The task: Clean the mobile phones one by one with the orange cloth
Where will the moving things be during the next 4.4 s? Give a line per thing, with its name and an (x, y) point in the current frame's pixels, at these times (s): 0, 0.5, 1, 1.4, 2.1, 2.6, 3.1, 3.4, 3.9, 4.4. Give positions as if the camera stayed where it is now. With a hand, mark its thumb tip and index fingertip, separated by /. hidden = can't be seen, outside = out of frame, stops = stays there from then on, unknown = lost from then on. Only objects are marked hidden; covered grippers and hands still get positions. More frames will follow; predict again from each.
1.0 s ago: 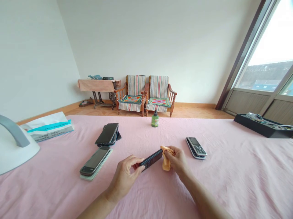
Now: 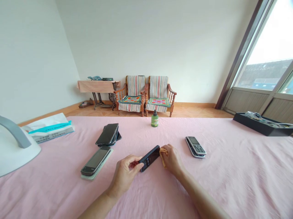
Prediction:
black keypad phone: (149, 159) (145, 160) (146, 161) (145, 162) (144, 164) (144, 163) (145, 164) (145, 164) (145, 160) (146, 161)
orange cloth: (163, 156) (160, 156) (164, 155) (159, 157) (158, 163) (156, 159) (159, 164) (158, 162) (162, 158) (161, 159)
left hand: (143, 164)/(145, 161) (137, 159)/(139, 156) (147, 170)/(144, 155) (144, 172)/(145, 159) (146, 174)/(146, 158) (146, 174)/(146, 159) (147, 174)/(146, 159) (146, 174)/(145, 159) (147, 168)/(144, 161) (146, 163)/(144, 161)
right hand: (163, 151)/(162, 156) (164, 157)/(160, 162) (166, 154)/(162, 157) (164, 158)/(159, 160) (163, 161)/(158, 167) (163, 161)/(157, 165) (164, 162)/(157, 166) (165, 163)/(158, 167) (161, 154)/(157, 155) (161, 157)/(155, 157)

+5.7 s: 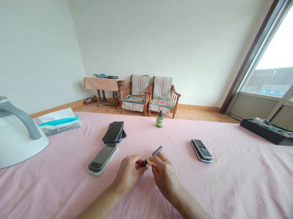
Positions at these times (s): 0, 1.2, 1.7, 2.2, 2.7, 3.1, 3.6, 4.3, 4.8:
black keypad phone: (152, 156) (152, 155) (155, 157) (154, 163) (150, 161) (149, 158) stops
orange cloth: (151, 161) (177, 153) (178, 152) (178, 152) (175, 154) (167, 161) (163, 165) (163, 165) (163, 161)
left hand: (146, 166)/(146, 169) (147, 167)/(153, 153) (147, 160)/(160, 160) (153, 159)/(157, 162) (148, 158)/(151, 160) (146, 155)/(152, 154) stops
right hand: (155, 165)/(148, 167) (178, 151)/(173, 149) (180, 150)/(175, 149) (180, 150)/(175, 149) (177, 152)/(172, 152) (168, 157)/(164, 159) (164, 161)/(161, 167) (165, 162)/(160, 165) (164, 158)/(158, 160)

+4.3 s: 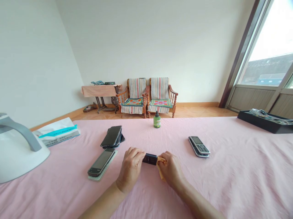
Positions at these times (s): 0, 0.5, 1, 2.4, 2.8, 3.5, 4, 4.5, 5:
black keypad phone: (146, 158) (146, 158) (145, 159) (146, 157) (146, 158) (149, 160) (152, 161) (153, 163) (154, 163)
orange cloth: (160, 164) (160, 160) (150, 157) (158, 168) (153, 168) (160, 152) stops
left hand: (143, 155)/(148, 155) (143, 156)/(148, 156) (143, 155)/(148, 156) (144, 158)/(142, 161) (145, 158)/(142, 162) (144, 163)/(148, 152) (148, 165)/(153, 154) (149, 169)/(154, 160) (150, 169)/(155, 159)
right hand: (162, 161)/(158, 165) (161, 158)/(155, 160) (154, 157)/(148, 159) (159, 165)/(155, 167) (157, 168)/(152, 170) (162, 153)/(158, 154) (162, 156)/(158, 158) stops

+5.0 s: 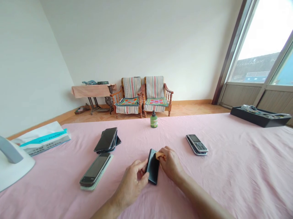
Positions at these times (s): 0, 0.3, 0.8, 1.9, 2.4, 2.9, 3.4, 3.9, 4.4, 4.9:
black keypad phone: (153, 166) (153, 167) (153, 166) (154, 170) (155, 170) (157, 172) (158, 172) (159, 172) (156, 174) (154, 174)
orange cloth: (160, 156) (158, 158) (158, 157) (155, 161) (159, 157) (161, 157) (160, 157) (162, 157) (157, 180) (154, 186)
left hand: (150, 173)/(154, 161) (150, 173)/(154, 162) (150, 173)/(153, 161) (150, 175)/(155, 165) (151, 176)/(155, 164) (153, 186)/(157, 166) (157, 197)/(155, 161) (158, 197)/(154, 150) (156, 200)/(152, 150) (155, 202)/(150, 148)
right hand: (162, 158)/(159, 161) (161, 158)/(158, 162) (161, 157)/(158, 162) (161, 160)/(155, 163) (161, 160)/(157, 163) (165, 158)/(161, 159) (165, 159)/(160, 161) (166, 159)/(161, 161) (165, 179)/(159, 184) (162, 184)/(155, 189)

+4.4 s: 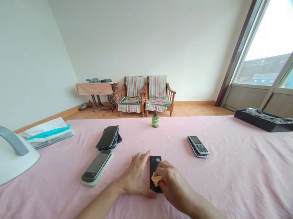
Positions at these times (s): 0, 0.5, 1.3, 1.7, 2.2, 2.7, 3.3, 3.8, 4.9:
orange cloth: (157, 179) (153, 185) (157, 175) (157, 175) (153, 165) (152, 163) (151, 180) (157, 192) (162, 184)
left hand: (154, 199)/(152, 150) (153, 201)/(150, 147) (153, 201)/(152, 155) (151, 198)/(151, 158) (152, 199)/(150, 158) (151, 197)/(151, 160) (152, 204)/(152, 163) (149, 200)/(150, 158) (148, 202)/(151, 158)
right hand: (164, 179)/(158, 183) (161, 184)/(154, 188) (162, 177)/(156, 179) (163, 178)/(156, 179) (160, 172)/(153, 174) (158, 167)/(152, 171) (158, 176)/(152, 180) (165, 197)/(158, 198) (169, 189)/(163, 189)

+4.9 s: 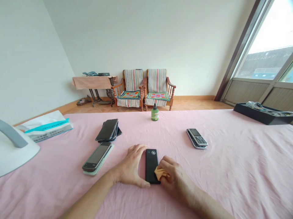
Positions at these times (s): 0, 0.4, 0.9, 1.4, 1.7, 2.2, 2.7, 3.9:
orange cloth: (161, 173) (151, 171) (159, 165) (161, 150) (160, 160) (167, 161) (168, 184) (168, 167)
right hand: (168, 179)/(162, 178) (158, 172)/(152, 175) (164, 167)/(158, 169) (161, 148)/(158, 149) (163, 162)/(159, 164) (167, 164)/(162, 164) (172, 182)/(167, 188) (173, 168)/(166, 172)

